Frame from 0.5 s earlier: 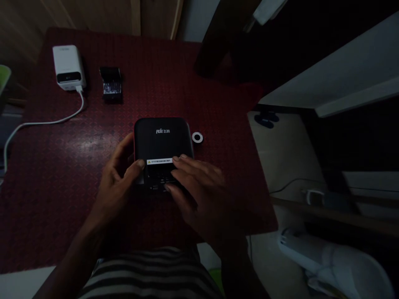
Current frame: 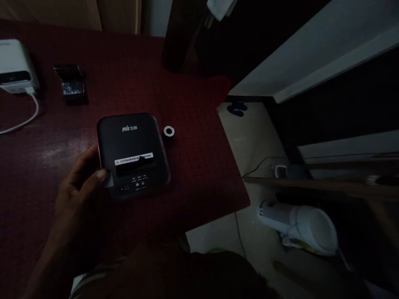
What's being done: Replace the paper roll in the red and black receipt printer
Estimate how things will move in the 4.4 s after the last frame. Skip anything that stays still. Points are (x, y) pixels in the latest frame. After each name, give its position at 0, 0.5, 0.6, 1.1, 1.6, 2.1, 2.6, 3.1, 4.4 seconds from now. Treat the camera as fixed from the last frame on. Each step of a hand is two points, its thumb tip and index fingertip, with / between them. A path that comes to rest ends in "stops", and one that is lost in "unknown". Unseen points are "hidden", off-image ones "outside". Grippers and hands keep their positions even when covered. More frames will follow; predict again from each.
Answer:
black paper roll with white end: hidden hidden hidden hidden (134, 155) (135, 148) (133, 146) (182, 165) (169, 159)
left hand: (112, 163)/(103, 144) (113, 166)/(105, 145) (114, 167)/(106, 144) (119, 170)/(108, 143) (116, 166)/(109, 142) (115, 171)/(106, 144) (116, 171)/(107, 144) (114, 168)/(104, 144) (114, 168)/(104, 144)

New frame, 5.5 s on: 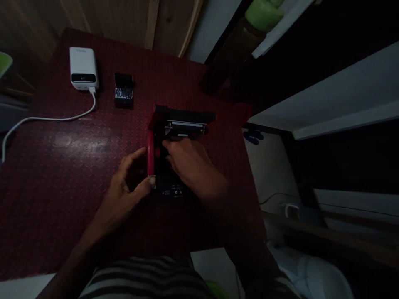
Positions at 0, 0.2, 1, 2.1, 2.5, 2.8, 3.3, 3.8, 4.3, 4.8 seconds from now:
left hand: (159, 175)/(149, 149) (160, 176)/(148, 149) (150, 93)/(157, 95) (163, 163)/(151, 138) (156, 174)/(149, 149) (157, 173)/(149, 148) (157, 174)/(147, 148) (156, 172)/(147, 148) (152, 174)/(146, 149) (153, 174)/(145, 149)
right hand: (171, 152)/(162, 157) (172, 155)/(156, 154) (189, 166)/(173, 174) (185, 181)/(175, 180) (202, 188)/(205, 170) (199, 190)/(204, 171) (199, 187)/(203, 170) (203, 184)/(207, 169) (172, 153)/(160, 155) (168, 151)/(156, 145)

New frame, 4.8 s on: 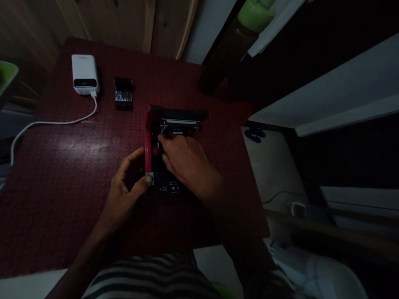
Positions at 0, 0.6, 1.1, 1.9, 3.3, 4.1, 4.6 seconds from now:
black paper roll with white end: hidden (197, 170) (197, 170) (230, 167) (171, 156) hidden hidden
black paper roll with white end: (166, 149) (236, 130) (200, 141) stops
left hand: (153, 171)/(146, 148) (152, 170)/(143, 148) (151, 170)/(143, 148) (151, 171)/(144, 149) (152, 173)/(146, 151) (162, 129)/(155, 127) (161, 160)/(146, 140)
right hand: (168, 149)/(156, 144) (223, 132)/(231, 127) (195, 150)/(199, 138) (219, 174)/(218, 159) (170, 164)/(162, 170) (186, 175)/(177, 185) (181, 177)/(178, 183)

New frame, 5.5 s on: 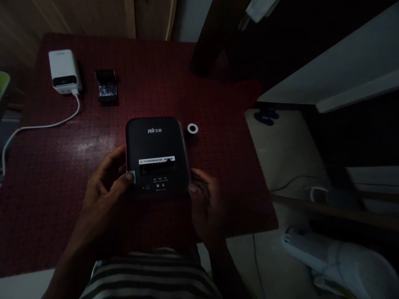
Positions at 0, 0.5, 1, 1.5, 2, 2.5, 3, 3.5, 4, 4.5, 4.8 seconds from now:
red and black receipt printer: (157, 156) (157, 157) (154, 155) (152, 153) (155, 155) (159, 155) (158, 154) (157, 153) (151, 151) stops
black paper roll with white end: hidden hidden (153, 157) (151, 149) (219, 162) (188, 169) (188, 169) hidden hidden hidden hidden
black paper roll with white end: (191, 131) (191, 131) (191, 131) (191, 131) (191, 131) (191, 131) (190, 131) (215, 131) (154, 147) (155, 146) (152, 148)
left hand: (135, 168)/(129, 146) (136, 167)/(130, 145) (133, 168)/(130, 147) (141, 174)/(129, 145) (139, 173)/(129, 146) (139, 171)/(130, 145) (139, 172)/(130, 145) stops
right hand: (188, 186)/(188, 171) (186, 184)/(188, 170) (185, 164)/(173, 158) (153, 151)/(143, 153) (207, 167)/(213, 154) (189, 179)/(185, 159) (191, 143)/(193, 127) (202, 143)/(201, 126) (161, 150)/(151, 151) (158, 149)/(138, 148) (157, 159)/(141, 166)

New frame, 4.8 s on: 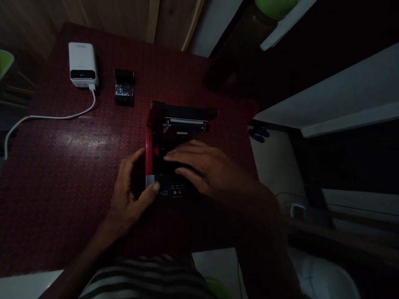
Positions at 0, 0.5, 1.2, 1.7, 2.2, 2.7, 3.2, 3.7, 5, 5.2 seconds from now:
black paper roll with white end: (171, 154) (173, 158) (173, 158) (173, 158) (173, 158) (173, 158) (173, 158) (170, 151) (239, 136) (211, 135)
left hand: (159, 179)/(148, 149) (142, 130)/(136, 108) (162, 161)/(153, 141) (162, 161)/(155, 142) (156, 172)/(148, 145) (158, 173)/(148, 142) (159, 171)/(148, 141) (156, 173)/(147, 144) stops
right hand: (175, 165)/(159, 171) (183, 164)/(175, 175) (185, 179)/(173, 181) (184, 181)/(173, 177) (197, 192)/(209, 172) (192, 191)/(209, 169) (196, 187)/(207, 167) (168, 148)/(157, 147) (227, 141)/(238, 133) (205, 137)/(211, 133)

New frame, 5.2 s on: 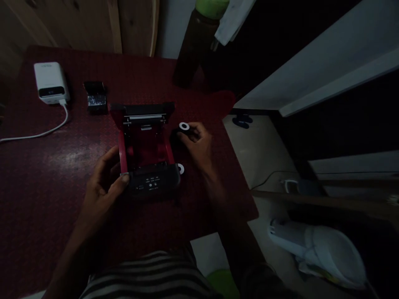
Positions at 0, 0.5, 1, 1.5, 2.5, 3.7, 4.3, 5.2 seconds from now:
black paper roll with white end: (180, 169) (180, 169) (196, 163) (145, 153) (146, 152) hidden hidden hidden
left hand: (130, 170)/(120, 146) (130, 170)/(120, 147) (131, 170)/(120, 147) (131, 171)/(122, 147) (130, 172)/(121, 148) (129, 157)/(115, 140) (131, 161)/(122, 146) (131, 168)/(124, 150)
right hand: (177, 132)/(183, 128) (186, 155)/(188, 142) (191, 170)/(189, 157) (154, 157)/(142, 157) (149, 151)/(139, 154) (158, 175)/(146, 176) (158, 175)/(147, 174) (174, 175)/(169, 165)

